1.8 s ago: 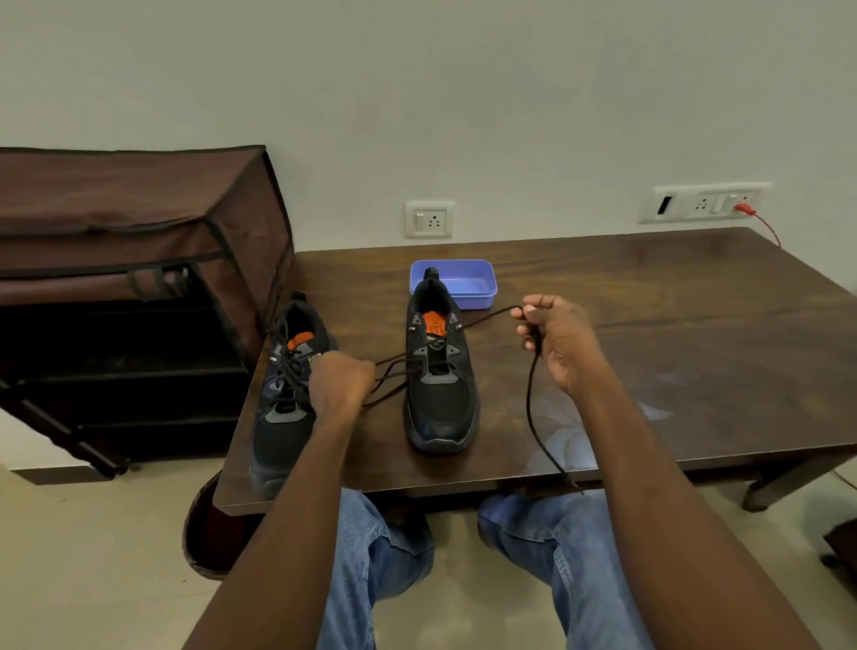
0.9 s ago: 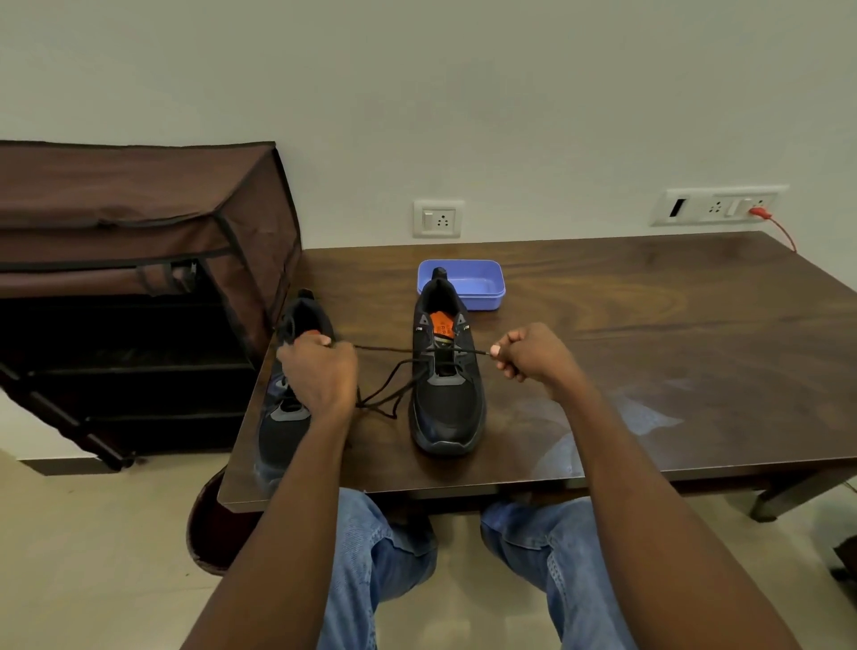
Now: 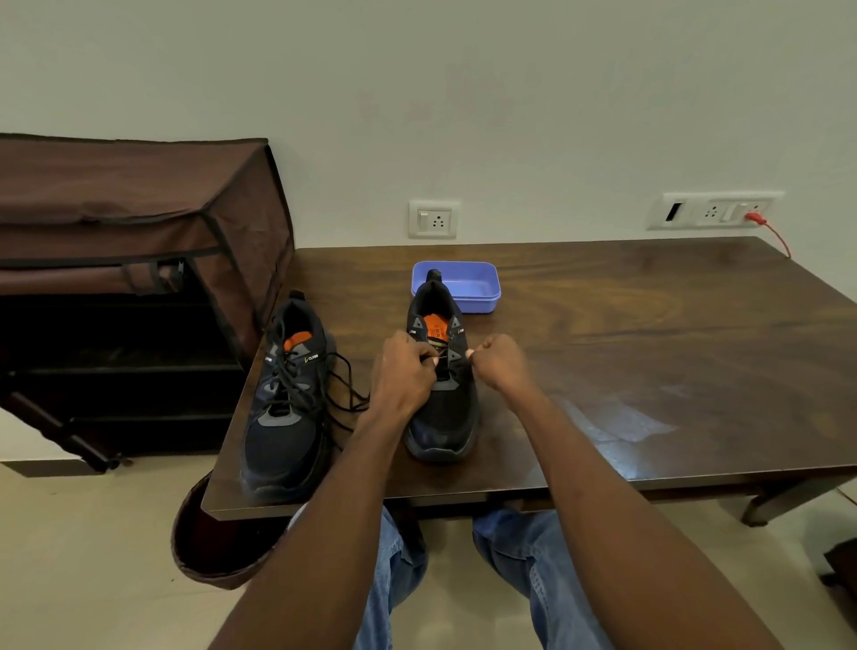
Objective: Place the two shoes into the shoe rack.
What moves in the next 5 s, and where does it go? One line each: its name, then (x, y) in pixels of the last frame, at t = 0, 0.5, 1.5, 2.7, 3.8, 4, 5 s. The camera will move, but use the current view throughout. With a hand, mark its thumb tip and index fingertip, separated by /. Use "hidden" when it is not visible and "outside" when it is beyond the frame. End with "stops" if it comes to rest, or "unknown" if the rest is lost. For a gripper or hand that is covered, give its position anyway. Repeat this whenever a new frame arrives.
black shoelace: (437, 359) (445, 368) (446, 366) (444, 363) (494, 353) (502, 365) (463, 371)
left hand: (430, 353)/(436, 351) (439, 362)/(443, 368) (442, 364)/(441, 353) (434, 355)/(438, 343) (426, 358)/(435, 345) (429, 359)/(437, 341) (399, 367)/(395, 384)
right hand: (471, 353)/(476, 363) (460, 369)/(471, 371) (457, 372)/(465, 374) (487, 354)/(487, 345) (535, 338)/(536, 348) (547, 357)/(550, 356) (502, 369)/(503, 381)

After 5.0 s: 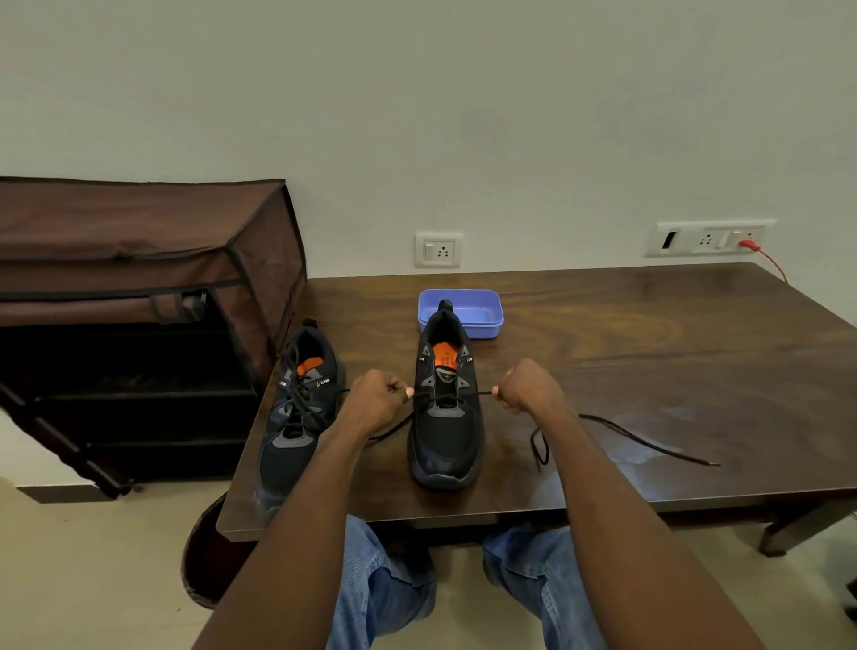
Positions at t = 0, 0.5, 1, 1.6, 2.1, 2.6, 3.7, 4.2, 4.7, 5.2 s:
black shoelace: (469, 394) (429, 396) (431, 381) (432, 384) (452, 391) (453, 380) (460, 390) (463, 390) (463, 388) (489, 387)
left hand: (407, 390)/(403, 406) (410, 444)/(428, 437) (419, 360)/(425, 361) (409, 384)/(415, 357) (355, 378)/(353, 383) (426, 364)/(433, 369) (441, 378)/(440, 369) (455, 380)/(458, 384) (450, 378)/(436, 359) (436, 372)/(442, 362)
right hand: (506, 393)/(508, 404) (434, 363)/(429, 363) (439, 347)/(442, 367) (440, 344)/(442, 346) (531, 341)/(525, 331) (469, 368)/(461, 369) (482, 367)/(483, 377) (472, 390)/(472, 394) (471, 387)/(469, 388) (549, 353)/(547, 362)

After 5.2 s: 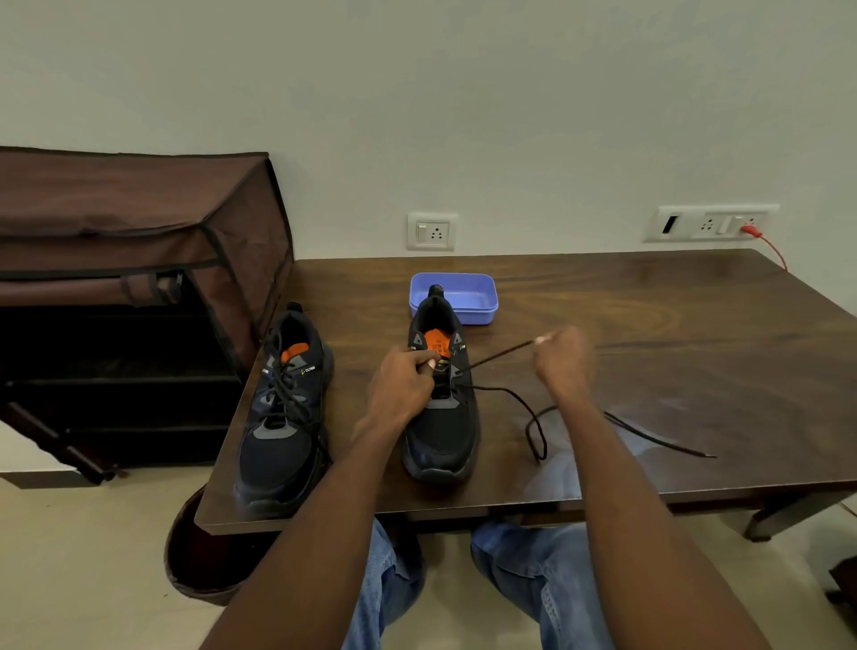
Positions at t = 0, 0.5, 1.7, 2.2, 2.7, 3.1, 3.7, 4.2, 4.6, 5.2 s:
black shoelace: (482, 375) (452, 373) (491, 374) (491, 386) (454, 367) (456, 373) (456, 371) (439, 369) (432, 375) (427, 377)
left hand: (427, 359)/(433, 348) (428, 361)/(434, 350) (420, 359)/(430, 347) (412, 357)/(418, 354) (415, 339)/(441, 356) (408, 360)/(413, 358) (417, 360)/(419, 362) (423, 360)/(419, 353) (399, 370)/(410, 368) (412, 373)/(416, 370)
right hand: (544, 341)/(542, 349) (455, 376)/(454, 376) (515, 354)/(515, 363) (487, 390)/(488, 369) (455, 327)/(455, 333) (479, 343)/(482, 327) (475, 351)/(469, 334) (433, 362)/(425, 367) (451, 360)/(446, 367) (434, 380)/(426, 380)

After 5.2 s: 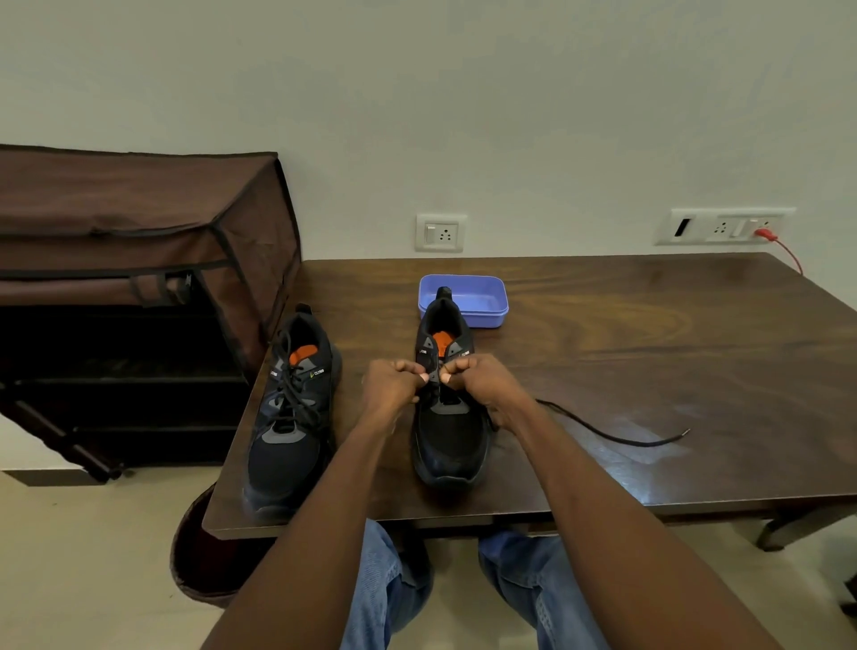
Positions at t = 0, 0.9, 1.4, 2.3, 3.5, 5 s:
left hand: (423, 377)/(427, 374) (377, 346)/(378, 339) (414, 373)/(422, 375) (319, 340)/(330, 334) (400, 368)/(399, 377) (429, 363)/(432, 365)
right hand: (445, 384)/(437, 384) (465, 357)/(452, 352) (461, 367)/(447, 363) (482, 364)/(450, 361) (476, 374)/(484, 374) (455, 365)/(449, 378)

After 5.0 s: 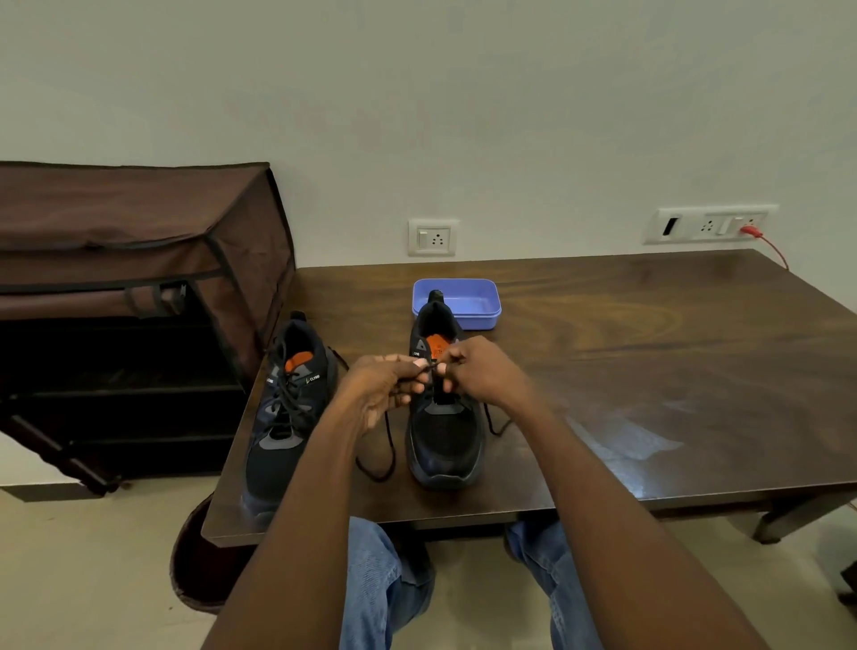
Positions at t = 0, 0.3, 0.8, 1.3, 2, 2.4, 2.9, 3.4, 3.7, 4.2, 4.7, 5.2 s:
black shoelace: (435, 375) (441, 376) (433, 370) (428, 378) (425, 376) (428, 374) (403, 370) (388, 371) (409, 374) (391, 375) (405, 390) (425, 370)
left hand: (423, 366)/(426, 368) (418, 367)/(415, 369) (427, 346)/(430, 363) (415, 367)/(425, 366) (413, 372)/(424, 367) (413, 361)/(422, 369) (392, 354)/(380, 336) (312, 360)/(278, 338) (411, 364)/(416, 374) (373, 355)/(377, 349) (425, 394)/(415, 412) (404, 371)/(414, 352)
right hand: (449, 368)/(443, 380) (473, 366)/(470, 376) (436, 359)/(428, 365) (448, 366)/(439, 374) (434, 365)/(433, 373) (446, 359)/(434, 353) (454, 363)/(438, 360) (455, 359)/(440, 359) (454, 363)/(438, 359) (450, 362)/(437, 360) (458, 351)/(457, 356) (464, 323)/(463, 325)

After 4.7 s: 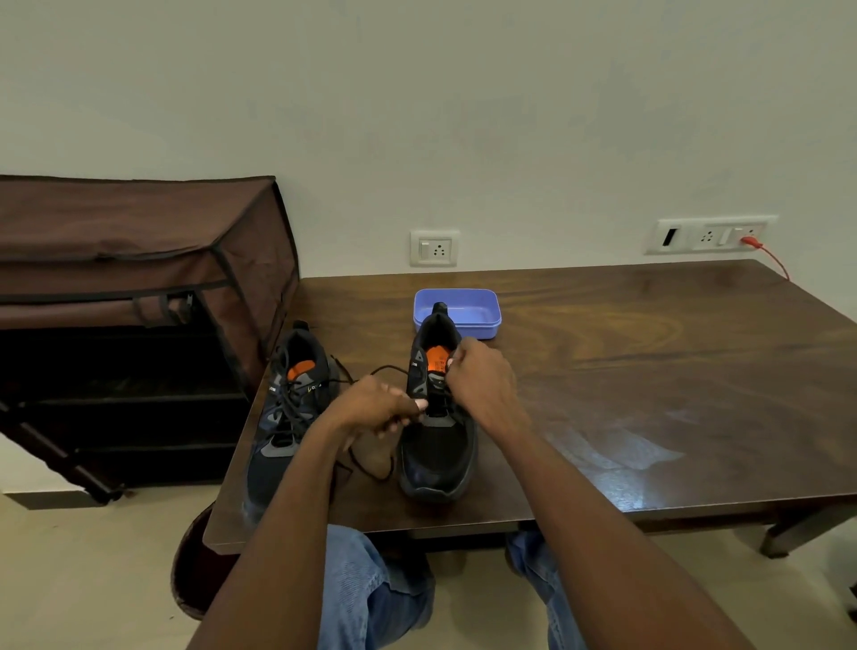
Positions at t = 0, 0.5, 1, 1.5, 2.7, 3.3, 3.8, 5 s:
black shoelace: (404, 399) (424, 379) (408, 363) (434, 376) (443, 377) (449, 382) (449, 382) (436, 386)
left hand: (424, 403)/(414, 421) (404, 380)/(414, 362) (366, 366)/(367, 375) (422, 355)/(430, 359) (426, 368)/(437, 370) (439, 378)/(443, 383) (445, 379)/(425, 359) (414, 368)/(428, 367)
right hand: (457, 360)/(457, 365) (463, 333)/(462, 335) (512, 326)/(508, 314) (448, 353)/(454, 358) (469, 370)/(466, 372) (472, 387)/(457, 377) (466, 395)/(455, 376) (470, 383)/(466, 389)

